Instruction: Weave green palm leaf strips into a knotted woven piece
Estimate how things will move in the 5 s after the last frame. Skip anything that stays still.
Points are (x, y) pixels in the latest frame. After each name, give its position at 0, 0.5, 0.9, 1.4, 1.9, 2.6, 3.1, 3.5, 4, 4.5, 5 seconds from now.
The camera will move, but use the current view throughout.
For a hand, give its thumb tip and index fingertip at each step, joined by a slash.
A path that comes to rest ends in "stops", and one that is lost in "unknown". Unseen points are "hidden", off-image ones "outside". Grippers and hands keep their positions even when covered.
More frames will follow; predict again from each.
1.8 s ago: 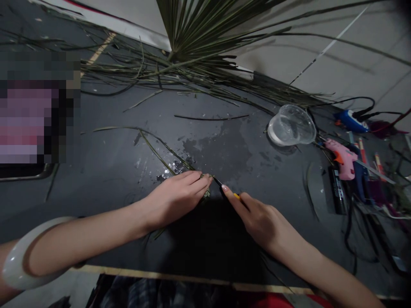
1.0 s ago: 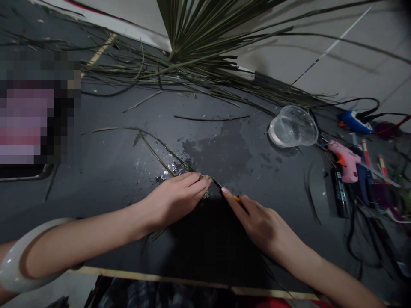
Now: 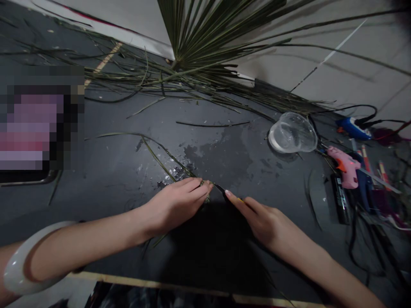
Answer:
woven palm leaf piece: (202, 195) (203, 202) (202, 202) (202, 203) (202, 199) (199, 210) (199, 213) (197, 223) (225, 182) (222, 181) (215, 187)
yellow utility knife: (240, 200) (257, 176) (280, 198) stops
left hand: (200, 193)/(213, 190) (197, 196)/(213, 191) (200, 198)/(211, 190) (199, 195)/(213, 187) (205, 191)/(203, 185) (208, 198)/(205, 201) (212, 204)/(208, 203) (200, 222)/(206, 223) (191, 204)/(181, 197) (208, 201)/(204, 188) (243, 242)/(235, 215)
right hand: (254, 215)/(225, 197) (245, 181)/(236, 169) (215, 183)/(213, 184) (245, 153)/(242, 154) (226, 185)/(215, 185) (216, 205)/(209, 199) (214, 210)/(211, 206) (207, 224)/(190, 240) (245, 211)/(246, 186) (233, 212)/(236, 187) (296, 173)/(255, 187)

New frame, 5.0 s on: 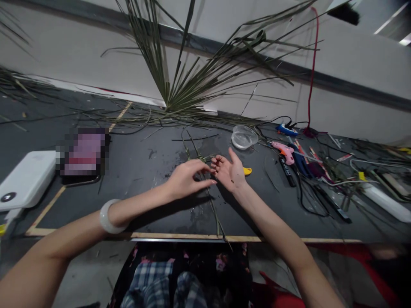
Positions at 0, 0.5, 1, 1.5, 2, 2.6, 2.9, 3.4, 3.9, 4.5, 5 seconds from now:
yellow utility knife: (246, 171) (246, 171) (246, 171) (246, 171) (246, 171) (246, 171) (246, 171) (246, 171) (246, 171) (246, 171) (226, 162)
left hand: (215, 181)/(211, 173) (231, 174)/(231, 177) (212, 137)/(221, 133) (239, 131)/(242, 131) (250, 141)/(250, 137) (208, 148)/(214, 148) (204, 148)/(204, 146) (189, 162)/(182, 161) (190, 166)/(186, 162) (186, 165)/(186, 160) (190, 171)/(195, 164)
right hand: (230, 145)/(219, 159) (239, 144)/(235, 152) (247, 139)/(244, 138) (242, 139)/(242, 136) (251, 136)/(250, 134) (238, 140)/(239, 139) (238, 125)/(241, 125) (222, 130)/(214, 128) (223, 147)/(215, 144) (200, 174)/(203, 177) (222, 165)/(224, 162)

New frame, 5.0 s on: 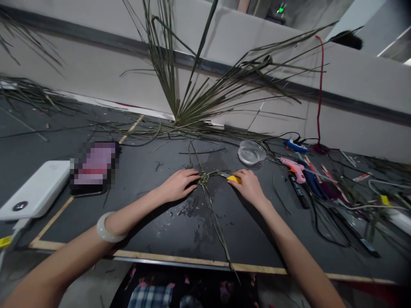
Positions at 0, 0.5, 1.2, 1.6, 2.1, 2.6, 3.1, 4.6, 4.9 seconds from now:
woven palm leaf piece: (204, 178) (202, 171) (201, 171) (203, 169) (202, 171) (200, 171) (200, 172) (234, 145) (225, 174)
yellow utility knife: (234, 179) (254, 173) (239, 182) (239, 182) (237, 184) (235, 185) (237, 183) (258, 193) (258, 193)
left hand: (196, 185)/(201, 178) (201, 189)/(206, 180) (202, 196)/(207, 183) (202, 189)/(207, 176) (203, 197)/(206, 182) (203, 201)/(207, 181) (182, 174)/(193, 162) (189, 119)/(188, 118) (209, 173)/(204, 169)
right hand: (230, 179)/(231, 176) (250, 173)/(247, 170) (236, 183)/(234, 180) (236, 185)/(233, 181) (236, 185)/(232, 183) (235, 187)/(231, 184) (237, 186)/(232, 183) (225, 146)/(226, 146) (213, 172)/(216, 173)

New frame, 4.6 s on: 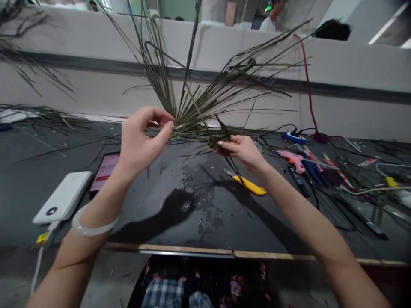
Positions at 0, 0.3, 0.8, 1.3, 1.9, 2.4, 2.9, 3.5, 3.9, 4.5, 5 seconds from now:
woven palm leaf piece: (220, 143) (210, 166) (207, 182) (206, 163) (224, 159) (213, 169) (207, 182) (201, 184) stops
yellow utility knife: (248, 183) (248, 183) (248, 183) (248, 183) (248, 183) (248, 183) (248, 183) (242, 178) (244, 177) (242, 174) (220, 172)
left hand: (178, 126)/(179, 125) (203, 170)/(201, 167) (202, 183)/(196, 178) (203, 153)/(206, 147) (216, 158)/(210, 156) (214, 183)/(201, 183) (204, 188)/(196, 187) (195, 188)/(190, 188) (201, 195)/(208, 187) (197, 177)/(202, 175) (198, 184)/(202, 180)
right hand: (216, 145)/(218, 145) (208, 169)/(211, 169) (211, 180)/(216, 182) (206, 168)/(210, 150) (224, 165)/(229, 148) (227, 200)/(224, 185) (257, 164)/(254, 163) (237, 180)/(240, 176) (242, 180)/(242, 179) (239, 176)/(237, 175) (222, 177)/(217, 175)

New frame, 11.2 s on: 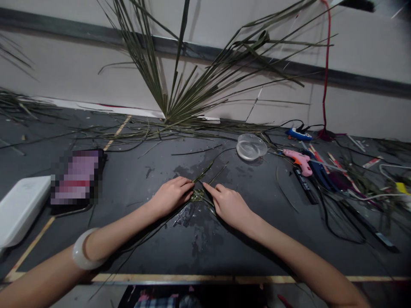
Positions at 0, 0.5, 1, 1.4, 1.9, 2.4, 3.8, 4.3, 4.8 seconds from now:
left hand: (192, 192)/(195, 187) (191, 192)/(195, 186) (191, 190)/(185, 165) (193, 192)/(193, 186) stops

